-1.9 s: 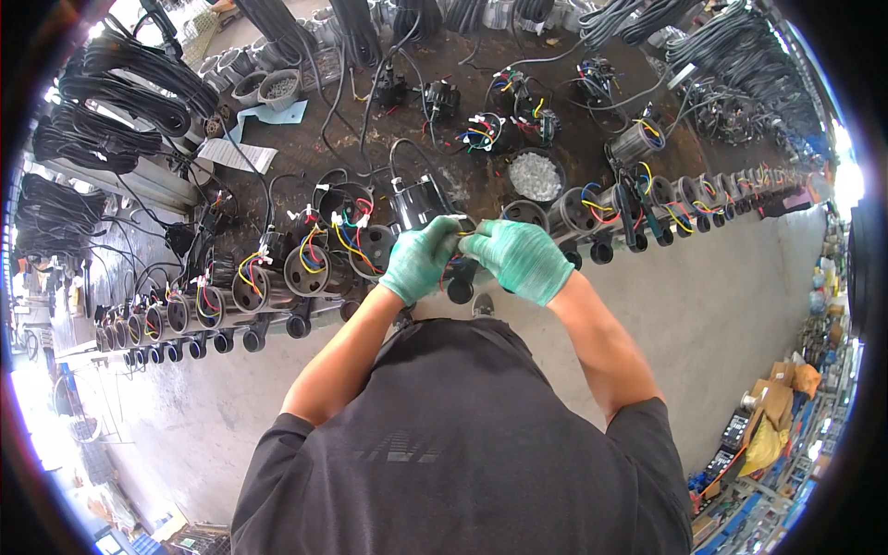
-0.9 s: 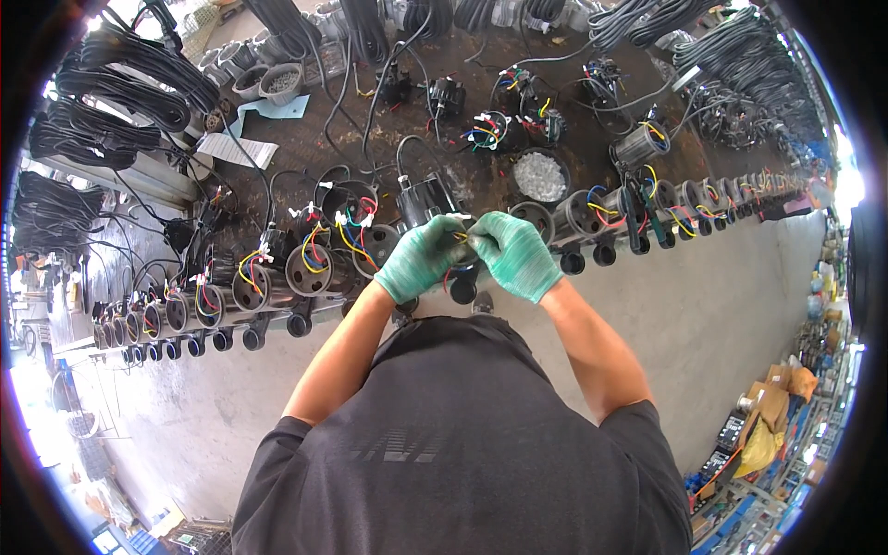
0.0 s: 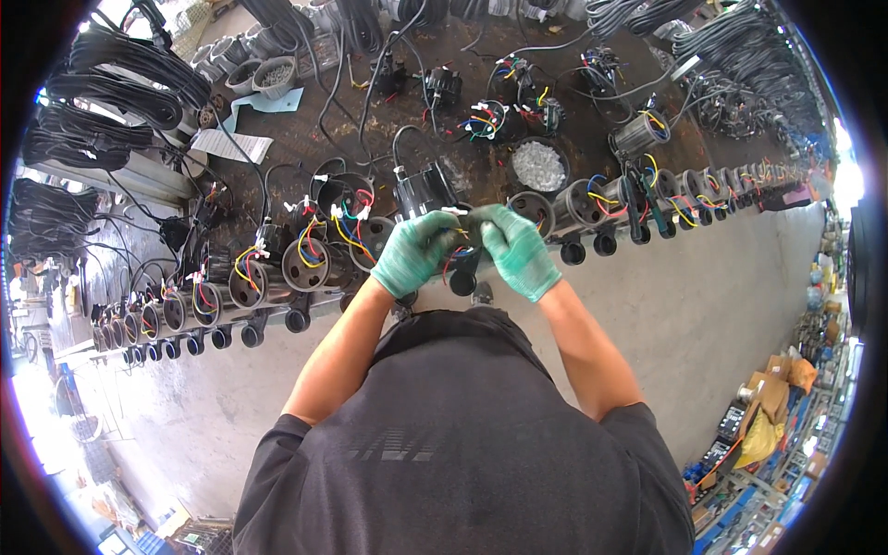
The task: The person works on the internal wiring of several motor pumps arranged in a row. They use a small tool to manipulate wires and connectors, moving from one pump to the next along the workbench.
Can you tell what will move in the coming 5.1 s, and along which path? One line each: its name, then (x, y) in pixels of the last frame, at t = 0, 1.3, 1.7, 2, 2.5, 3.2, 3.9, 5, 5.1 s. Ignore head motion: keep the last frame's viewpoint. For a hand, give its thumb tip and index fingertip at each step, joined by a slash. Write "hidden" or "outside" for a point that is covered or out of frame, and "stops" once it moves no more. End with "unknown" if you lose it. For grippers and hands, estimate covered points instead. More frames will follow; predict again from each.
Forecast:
crimping pliers with dark green handles: (637, 198) (637, 198) (637, 198) (637, 198) (637, 198) (637, 198) (637, 198) (587, 201) (526, 232)
small translucent wire crimp cap: hidden hidden hidden hidden hidden (518, 160) (460, 219) stops
right hand: (479, 231)/(473, 229) (478, 227)/(473, 220) (473, 228)/(471, 224) (470, 224)/(468, 232) (539, 167)/(536, 163) (512, 163)/(501, 157) (467, 223)/(467, 215) (581, 229)/(590, 176) (537, 258)/(538, 204)

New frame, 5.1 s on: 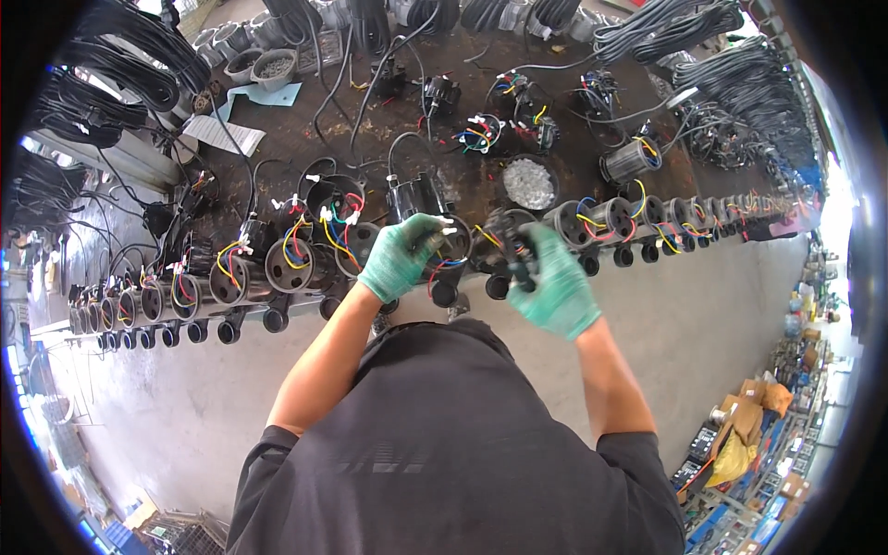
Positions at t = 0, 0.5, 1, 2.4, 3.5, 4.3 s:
crimping pliers with dark green handles: (515, 250) (467, 256) (459, 260) (570, 231) stops
right hand: (523, 276)/(529, 223) (474, 289)/(477, 232) (460, 292)/(467, 248) (443, 232)/(445, 220) (471, 272)/(461, 259) (469, 242)/(476, 230)

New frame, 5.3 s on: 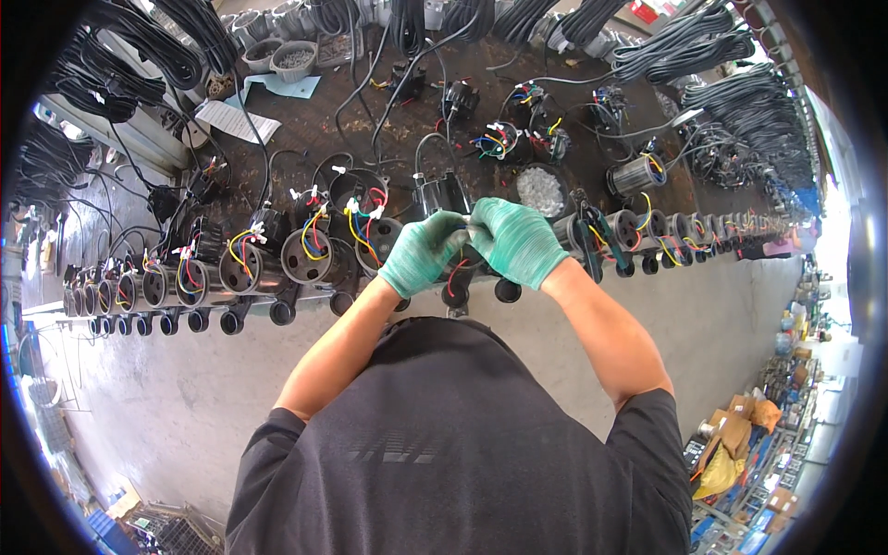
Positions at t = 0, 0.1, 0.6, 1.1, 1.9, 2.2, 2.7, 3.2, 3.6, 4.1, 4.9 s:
small translucent wire crimp cap: hidden hidden hidden hidden hidden hidden hidden hidden (496, 208) (462, 222) (455, 221)
right hand: (475, 226)/(482, 222) (474, 226)/(480, 226) (480, 233)/(476, 219) (482, 217)/(483, 212) (479, 232)/(477, 222) (470, 228)/(473, 224) (537, 203)/(536, 202) (536, 181)/(532, 176) (496, 210)/(492, 200) (467, 222)/(465, 213) (586, 257)/(603, 202)

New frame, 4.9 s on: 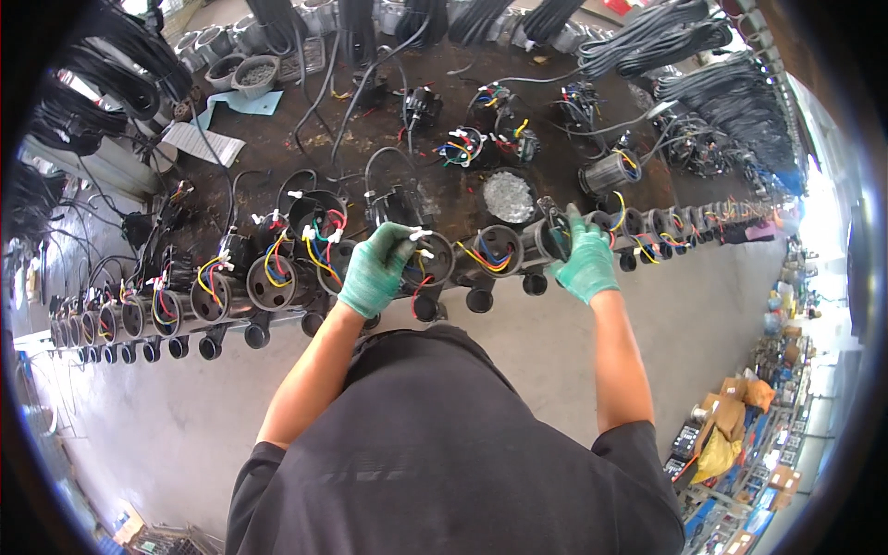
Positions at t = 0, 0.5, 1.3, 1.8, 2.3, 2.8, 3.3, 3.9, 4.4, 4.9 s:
black pump end cap with power cord and wires: (394, 211) (397, 211) (395, 208) (396, 204) (401, 204) (420, 198) (426, 204) (426, 212) (421, 202) (420, 210)
crimping pliers with dark green handles: (559, 230) (447, 257) (434, 257) (559, 219) (563, 247) stops
left hand: (412, 242)/(416, 235) (415, 243)/(415, 234) (415, 244)/(417, 234) (405, 242)/(416, 232) (395, 253)/(409, 247) (423, 256)/(400, 235) (420, 257)/(403, 238) (428, 253)/(432, 226) (416, 241)/(418, 236) (419, 248)/(422, 241)
right hand: (558, 262)/(573, 204) (468, 281)/(454, 222) (454, 286)/(445, 230) (550, 238)/(562, 194) (448, 234)/(442, 195) (445, 214)/(439, 185) (427, 229)/(428, 216) (436, 250)/(444, 243) (469, 227)/(470, 209) (432, 247)/(436, 245)

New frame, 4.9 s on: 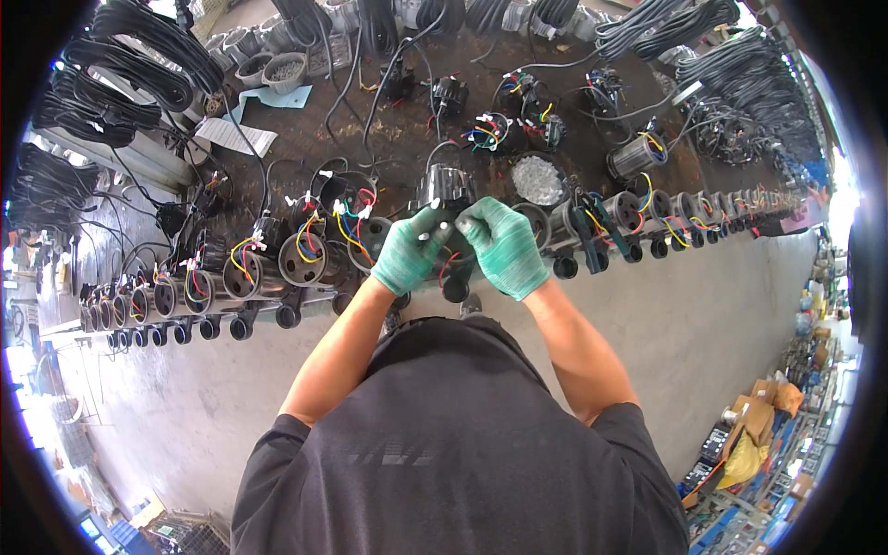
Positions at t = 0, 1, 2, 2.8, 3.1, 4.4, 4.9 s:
left hand: (447, 226)/(451, 220) (447, 223)/(451, 213) (451, 226)/(454, 215) (449, 231)/(456, 224) (448, 234)/(458, 224) (451, 234)/(459, 224) (453, 247)/(456, 225)
right hand: (459, 224)/(463, 222) (476, 268)/(477, 259) (471, 229)/(469, 220) (474, 238)/(470, 222) (466, 237)/(464, 224) (478, 237)/(469, 227) (468, 226)/(470, 232)

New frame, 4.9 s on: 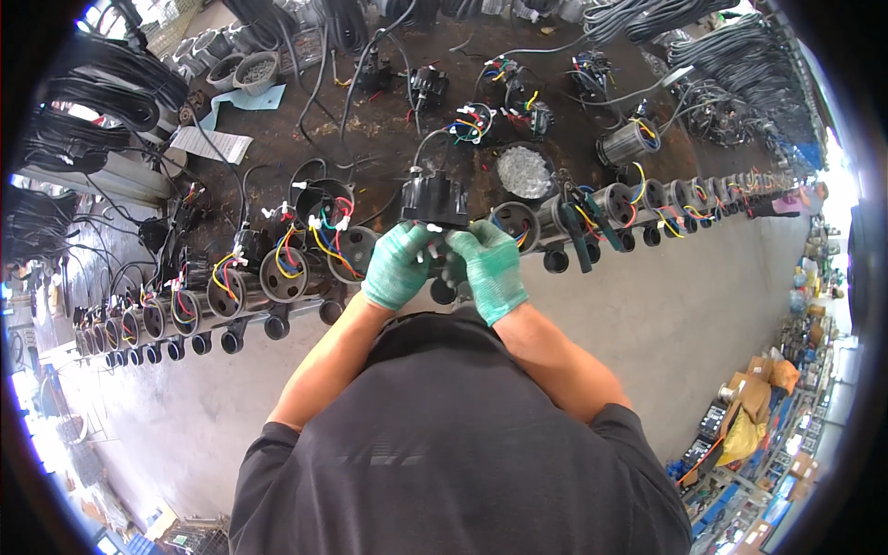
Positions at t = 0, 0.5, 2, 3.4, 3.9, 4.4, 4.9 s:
black pump end cap with power cord and wires: (434, 200) (424, 201) (429, 198) (433, 200) (434, 202) (436, 201) (404, 194)
crimping pliers with dark green handles: (579, 222) (579, 222) (579, 222) (505, 264) (455, 260) (450, 263) (556, 240)
left hand: (437, 250)/(438, 228) (422, 244)/(433, 231) (429, 236)/(435, 228) (431, 236)/(438, 226) (422, 239)/(435, 225) (422, 241)/(436, 225) (416, 233)/(415, 227)
right hand: (450, 230)/(453, 236) (510, 176)/(512, 173) (453, 237)/(456, 228) (518, 285)/(527, 234) (469, 290)/(475, 233) (455, 287)/(461, 250) (539, 261)/(548, 199)

